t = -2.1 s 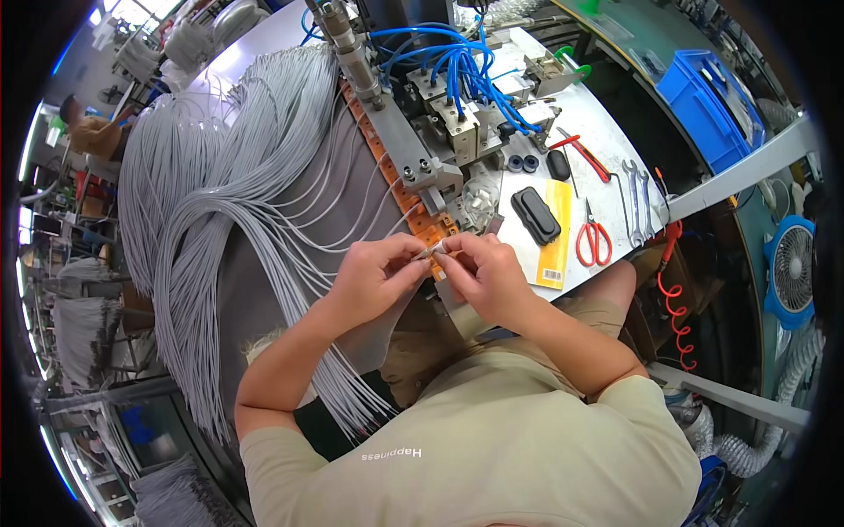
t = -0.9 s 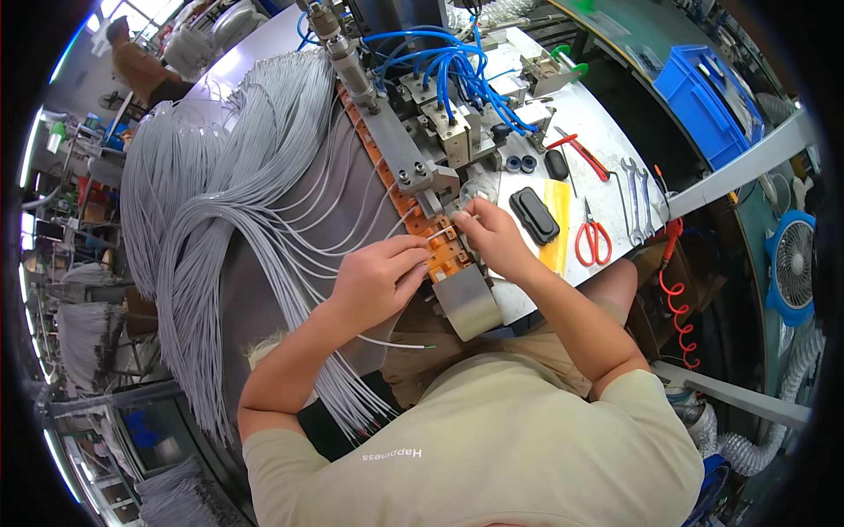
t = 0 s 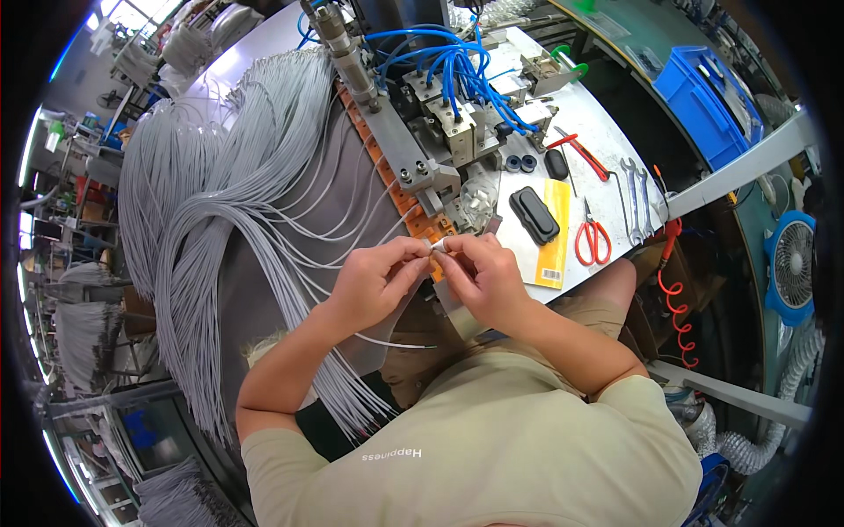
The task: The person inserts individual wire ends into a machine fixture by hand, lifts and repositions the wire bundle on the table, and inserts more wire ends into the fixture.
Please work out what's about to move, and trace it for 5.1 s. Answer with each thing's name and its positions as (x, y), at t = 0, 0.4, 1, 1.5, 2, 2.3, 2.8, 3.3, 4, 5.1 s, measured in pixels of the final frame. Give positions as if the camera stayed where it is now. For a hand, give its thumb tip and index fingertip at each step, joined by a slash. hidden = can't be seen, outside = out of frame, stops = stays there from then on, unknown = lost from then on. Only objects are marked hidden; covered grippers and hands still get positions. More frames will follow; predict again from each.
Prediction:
single grey wire: (419, 256) (423, 265) (408, 249) (398, 224) (398, 224) (398, 224) (398, 224) (398, 224) hidden hidden
single grey wire: (393, 345) (393, 345) (417, 302) (417, 261) (419, 261) (417, 262) (418, 263) (419, 267) (405, 255) hidden
left hand: (422, 263)/(425, 252) (423, 272)/(429, 266) (430, 322)/(436, 311) (428, 269)/(430, 254) (422, 264)/(424, 251) (422, 265)/(426, 252) (421, 266)/(422, 253) (424, 273)/(430, 263) (318, 299)/(327, 291) (417, 261)/(415, 256)
right hand: (440, 260)/(443, 250) (440, 262)/(445, 252) (455, 212)/(465, 221) (466, 262)/(473, 260) (442, 267)/(440, 256) (441, 268)/(438, 257) (438, 270)/(437, 259) (439, 266)/(444, 259) (451, 220)/(462, 225) (436, 256)/(441, 245)

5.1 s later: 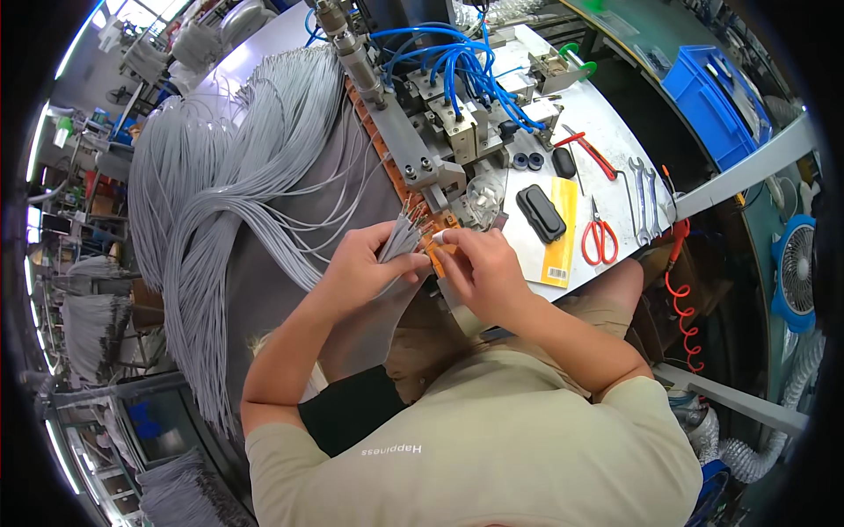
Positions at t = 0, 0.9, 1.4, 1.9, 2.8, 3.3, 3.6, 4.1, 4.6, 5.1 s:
single grey wire: hidden (425, 253) (413, 256) (436, 231) hidden hidden hidden hidden hidden hidden
right hand: (440, 252)/(445, 241) (434, 256)/(436, 253) (440, 235)/(454, 231) (459, 211)/(467, 217) (439, 259)/(443, 245) (439, 264)/(443, 253) (442, 246)/(444, 240) (459, 211)/(466, 220) (458, 246)/(463, 243) (438, 258)/(439, 246)

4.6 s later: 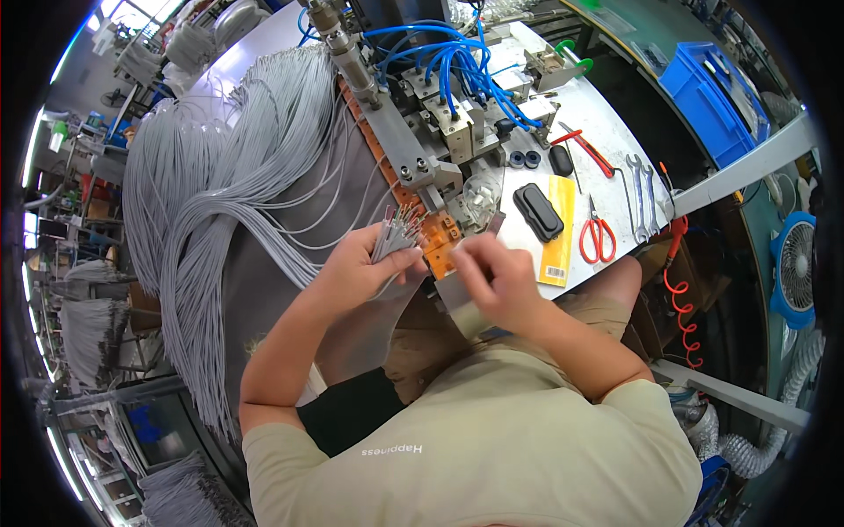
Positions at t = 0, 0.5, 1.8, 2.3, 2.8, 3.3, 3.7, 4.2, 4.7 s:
single grey wire: hidden (420, 249) (428, 257) (420, 252) (406, 249) (414, 249) (418, 245) (404, 219) (404, 219)
single grey wire: hidden hidden hidden hidden (414, 343) (431, 310) (431, 282) (420, 252) (424, 256)
left hand: (416, 259)/(418, 251) (419, 260)/(413, 252) (422, 266)/(425, 247) (412, 261)/(413, 259) (413, 363)/(421, 340) (435, 323)/(438, 308) (432, 296)/(437, 284) (422, 266)/(427, 255) (426, 267)/(427, 256)
right hand: (457, 247)/(462, 244) (437, 258)/(437, 247) (432, 257)/(436, 251) (432, 256)/(438, 247) (456, 215)/(466, 218) (457, 219)/(467, 224) (459, 213)/(467, 220) (461, 269)/(465, 261) (445, 261)/(448, 252)

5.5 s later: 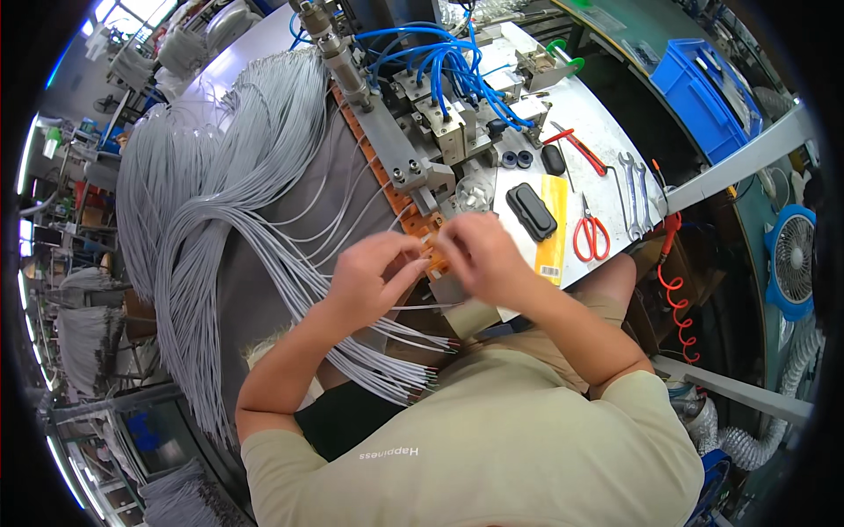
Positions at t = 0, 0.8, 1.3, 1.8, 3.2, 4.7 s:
single grey wire: (421, 254) (398, 223) (398, 223) hidden hidden hidden
single grey wire: (419, 307) (415, 264) (420, 255) (423, 266) hidden hidden
single grey wire: hidden hidden hidden hidden (426, 331) (433, 277)
left hand: (421, 268)/(417, 265) (423, 273)/(428, 257) (422, 265)/(423, 253) (421, 274)/(425, 269) (420, 263)/(425, 250) (439, 295)/(440, 284)
right hand: (444, 237)/(452, 232) (469, 237)/(473, 241) (439, 262)/(441, 251) (434, 266)/(440, 254) (439, 258)/(443, 245) (450, 212)/(459, 219)

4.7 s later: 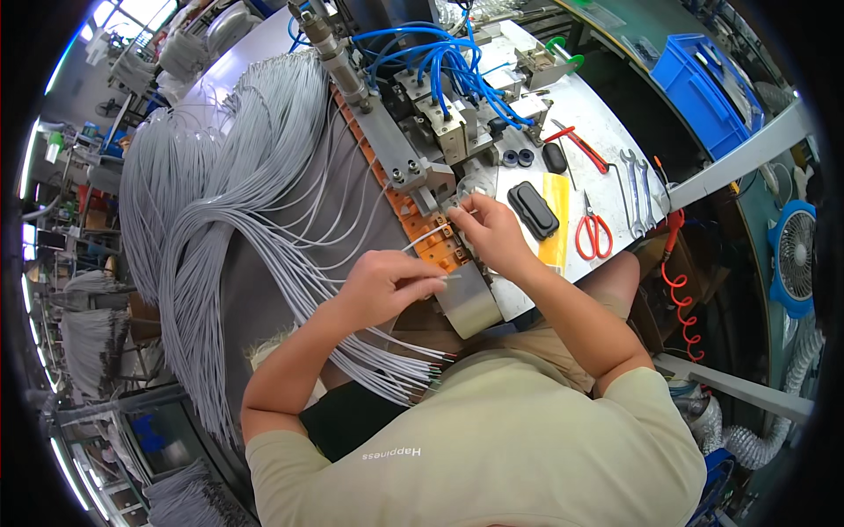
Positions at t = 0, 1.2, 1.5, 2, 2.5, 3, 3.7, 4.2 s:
single grey wire: (418, 240) (397, 220) (397, 220) (397, 220) hidden hidden hidden hidden
single grey wire: (433, 278) (412, 262) (415, 264) (419, 264) (407, 256) (427, 237) hidden hidden
single grey wire: hidden hidden hidden hidden (426, 355) (417, 264) (421, 261) (421, 269)
left hand: (439, 295)/(440, 284) (417, 266)/(416, 253) (420, 270)/(419, 261) (418, 271)/(423, 265) (413, 357)/(422, 349) (427, 273)/(432, 262) (423, 267)/(423, 257) (417, 277)/(420, 277)
right hand: (450, 213)/(459, 219) (437, 267)/(433, 258) (437, 273)/(435, 260) (437, 263)/(440, 257) (452, 215)/(463, 220) (467, 208)/(472, 216) (440, 265)/(442, 256) (438, 273)/(440, 263)

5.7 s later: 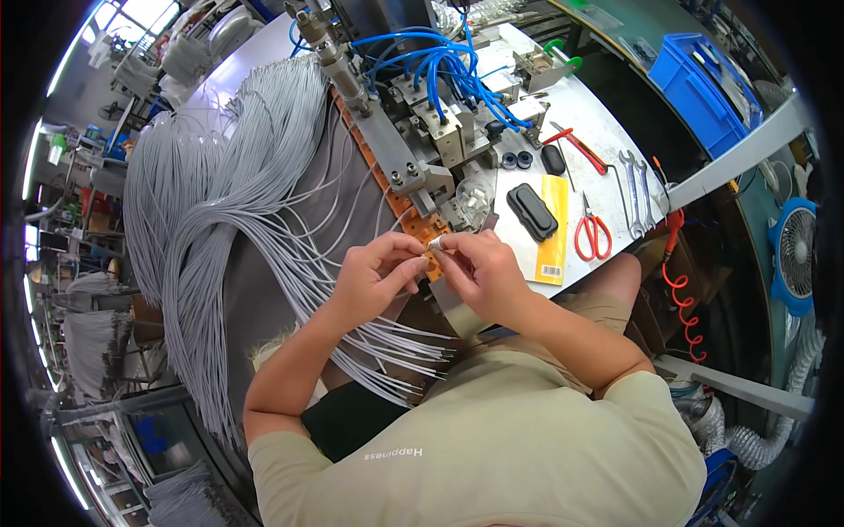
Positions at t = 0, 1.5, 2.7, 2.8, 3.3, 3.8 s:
left hand: (418, 263)/(422, 248) (306, 300)/(309, 293) (429, 322)/(438, 312) (437, 314)/(441, 300) (417, 270)/(427, 253) (411, 277)/(418, 257)
right hand: (440, 258)/(442, 247) (466, 224)/(478, 227) (449, 217)/(461, 225) stops

